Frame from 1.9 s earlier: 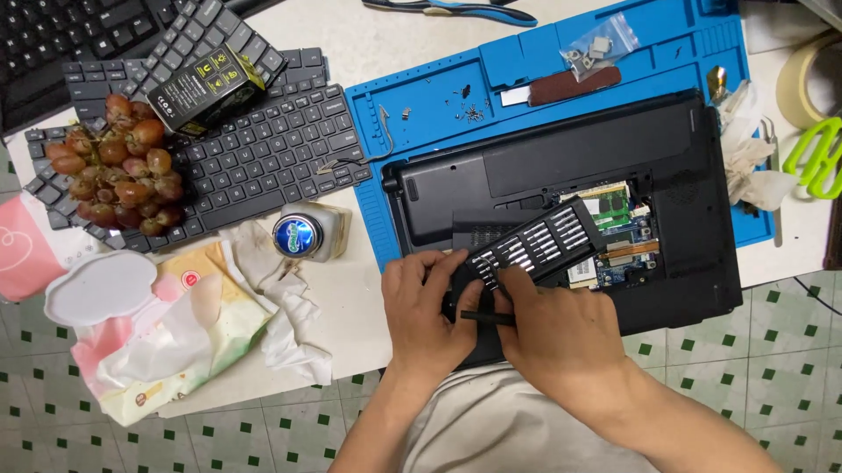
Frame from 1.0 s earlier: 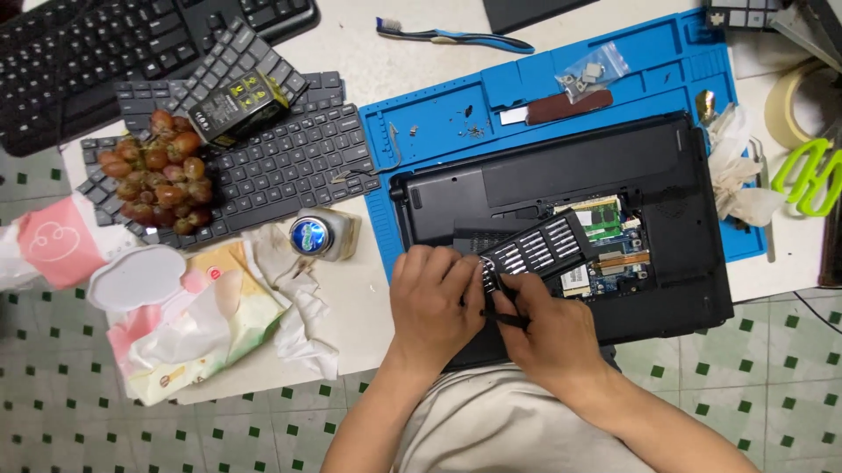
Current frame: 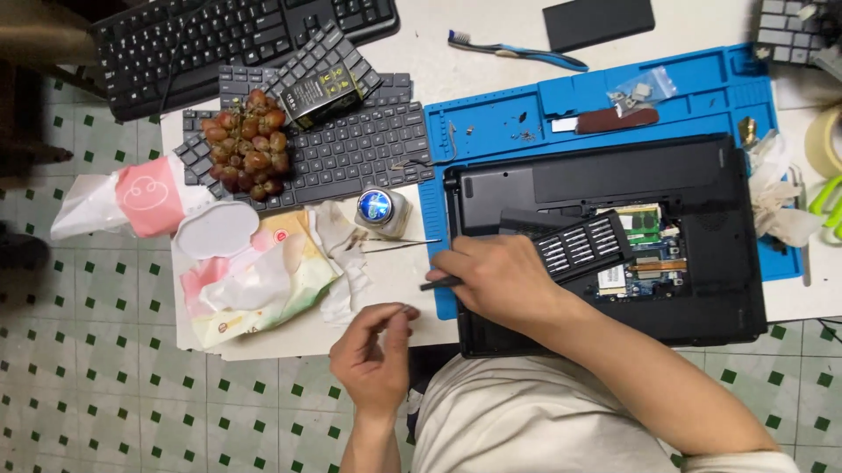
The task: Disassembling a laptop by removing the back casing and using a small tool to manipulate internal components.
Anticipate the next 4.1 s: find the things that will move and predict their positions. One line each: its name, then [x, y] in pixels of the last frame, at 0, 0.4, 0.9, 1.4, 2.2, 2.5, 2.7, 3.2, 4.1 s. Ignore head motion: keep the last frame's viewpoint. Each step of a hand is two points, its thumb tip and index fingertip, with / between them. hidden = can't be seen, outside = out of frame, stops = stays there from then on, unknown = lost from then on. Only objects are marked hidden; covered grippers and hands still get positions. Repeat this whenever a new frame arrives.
black precision screwdriver: [445, 282] [503, 298] [550, 322] [599, 334] [792, 288] [796, 289] [793, 295] [818, 263] [752, 313]
black screwdriver bit tray: [574, 250] [574, 250] [574, 250] [574, 250] [616, 177] outside outside outside hidden
small silver screwdriver bit: hidden [479, 306] [519, 324] hidden hidden hidden hidden hidden [766, 250]
left hand: [397, 314]/[403, 311] [470, 308]/[475, 308] [520, 327]/[521, 325] [571, 330]/[568, 305] [616, 220]/[596, 183] [607, 15]/outside outside outside [511, 311]/[501, 269]
right hand: [443, 273]/[443, 265] [490, 274]/[497, 276] [538, 309]/[530, 310] [598, 349]/[594, 318] [774, 273]/[777, 262] [781, 275]/[776, 264] [782, 279]/[774, 265] [813, 275]/[827, 275] [723, 304]/[740, 296]

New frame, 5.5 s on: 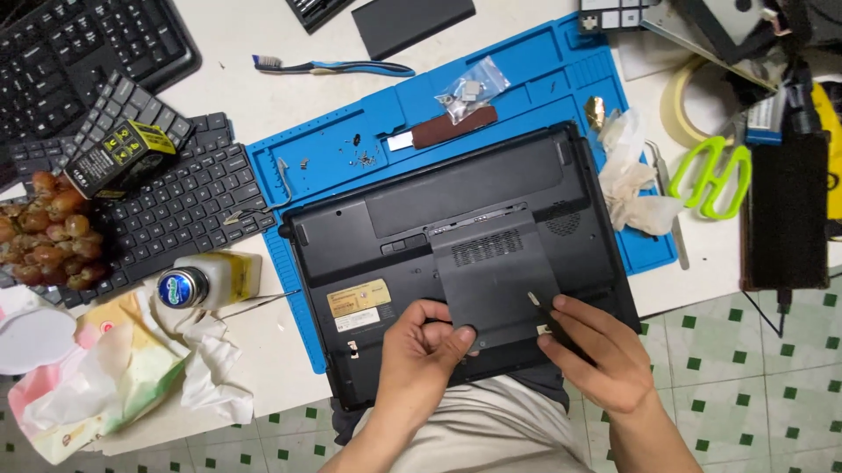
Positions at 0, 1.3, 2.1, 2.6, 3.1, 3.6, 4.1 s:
black precision screwdriver: [560, 330] [538, 314] [534, 301] [622, 310] [606, 305] [587, 312] [585, 313]
small silver screwdriver bit: [533, 298] [505, 283] [500, 271] [547, 281] [547, 318] [541, 321] [540, 323]
left hand: [471, 329]/[455, 321] [463, 324]/[436, 301] [474, 330]/[479, 288] [470, 327]/[486, 294] [483, 319]/[516, 304] [480, 318]/[513, 312] [485, 320]/[508, 313]
right hand: [545, 336]/[544, 338] [533, 328]/[536, 326] [552, 323]/[525, 318] [626, 320]/[605, 296] [595, 308]/[673, 281] [579, 312]/[633, 296] [578, 310]/[633, 296]

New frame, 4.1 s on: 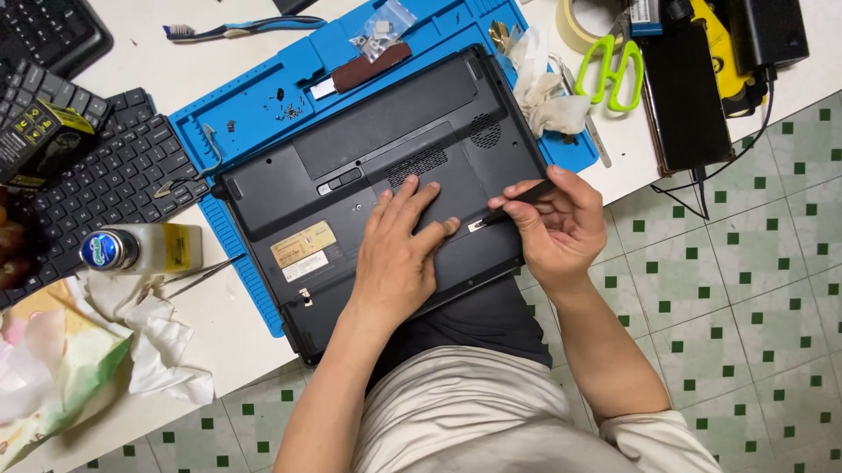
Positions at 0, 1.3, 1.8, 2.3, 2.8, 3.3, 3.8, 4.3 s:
black precision screwdriver: [521, 201] [505, 220] [507, 214] [501, 212] [495, 217] [506, 203] [489, 216] [509, 217]
left hand: [435, 238]/[455, 226] [415, 247]/[427, 231] [431, 249]/[453, 227] [452, 262]/[463, 232] [456, 262]/[464, 232] [455, 261]/[463, 230] [454, 264]/[464, 229] [456, 270]/[464, 231]
right hand: [516, 202]/[558, 170] [486, 225]/[501, 207] [488, 220]/[514, 206] [482, 220]/[503, 200] [481, 221]/[498, 205] [488, 214]/[517, 189] [482, 226]/[494, 202] [491, 223]/[520, 202]

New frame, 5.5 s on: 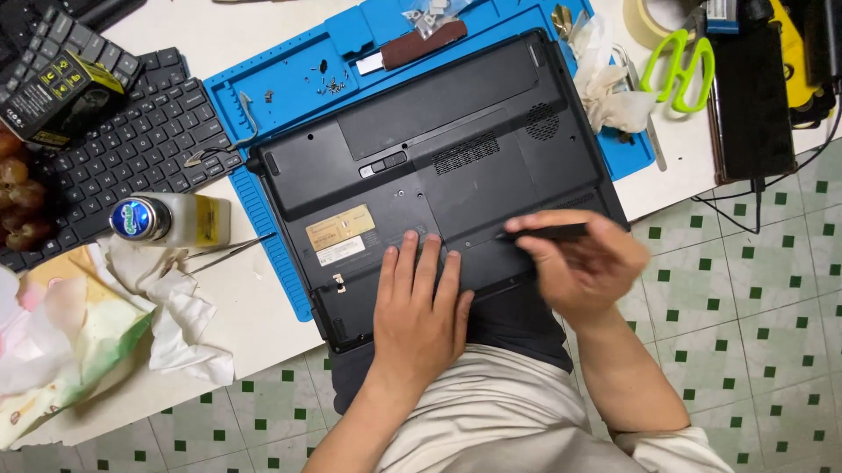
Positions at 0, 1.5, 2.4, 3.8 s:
black precision screwdriver: [550, 233] [509, 228] [480, 245] [484, 230]
small silver screwdriver bit: [501, 238] [472, 241] hidden hidden
right hand: [528, 238]/[597, 217] [486, 240]/[533, 196] [469, 250]/[483, 230] [465, 248]/[498, 223]

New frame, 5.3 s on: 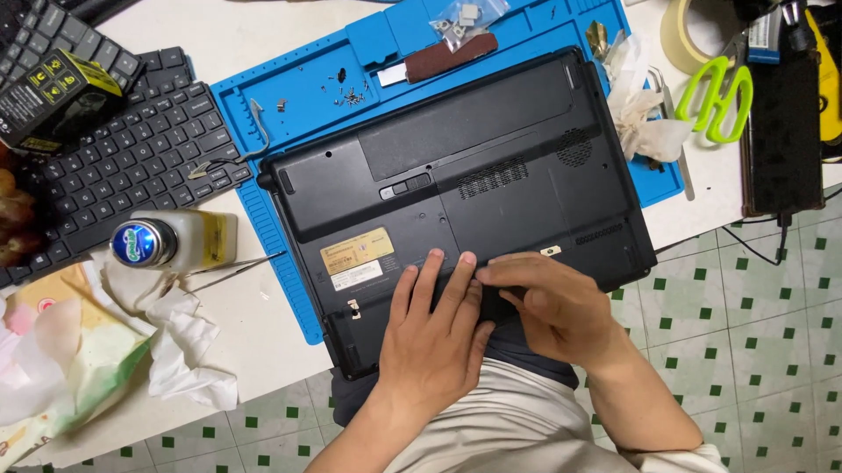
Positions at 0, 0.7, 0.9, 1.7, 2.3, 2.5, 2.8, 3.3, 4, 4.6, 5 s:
black precision screwdriver: [514, 290] [512, 282] [519, 286] [597, 275] [689, 230] [690, 232] [688, 231] [686, 231] [648, 251] [622, 250] [600, 260]
small silver screwdriver bit: hidden hidden hidden [527, 280] [608, 249] [611, 251] [610, 250] [609, 253] [592, 250] hidden hidden
left hand: [489, 323]/[479, 282] [488, 324]/[479, 286] [491, 326]/[479, 286] [493, 327]/[480, 288] [585, 345]/[575, 251] [570, 307]/[569, 225] [599, 289]/[595, 216] [613, 376]/[628, 331] [546, 340]/[532, 283] [544, 349]/[528, 302] [546, 348]/[530, 302]
right hand: [512, 287]/[531, 296] [505, 282]/[533, 286] [509, 286]/[541, 290] [581, 269]/[654, 255] [679, 232]/[749, 212] [678, 235]/[750, 215] [676, 235]/[747, 214] [676, 233]/[746, 211] [614, 252]/[713, 250] [584, 248]/[679, 251] [581, 256]/[636, 258]

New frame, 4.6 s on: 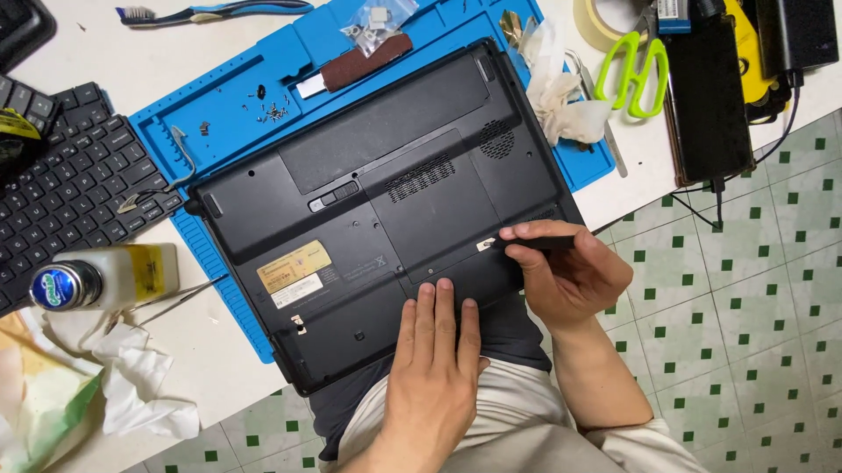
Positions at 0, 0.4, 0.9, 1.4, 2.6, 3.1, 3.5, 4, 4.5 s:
black precision screwdriver: [542, 243] [515, 256] [512, 246] [518, 238] [516, 242] [523, 240] [516, 244] [529, 236] [506, 258]
right hand: [514, 243]/[586, 241] [505, 253]/[536, 254] [506, 246]/[539, 242] [499, 241]/[545, 233] [511, 243]/[537, 237] [512, 241]/[548, 233] [507, 250]/[540, 235] [523, 241]/[570, 227] [482, 265]/[552, 242]

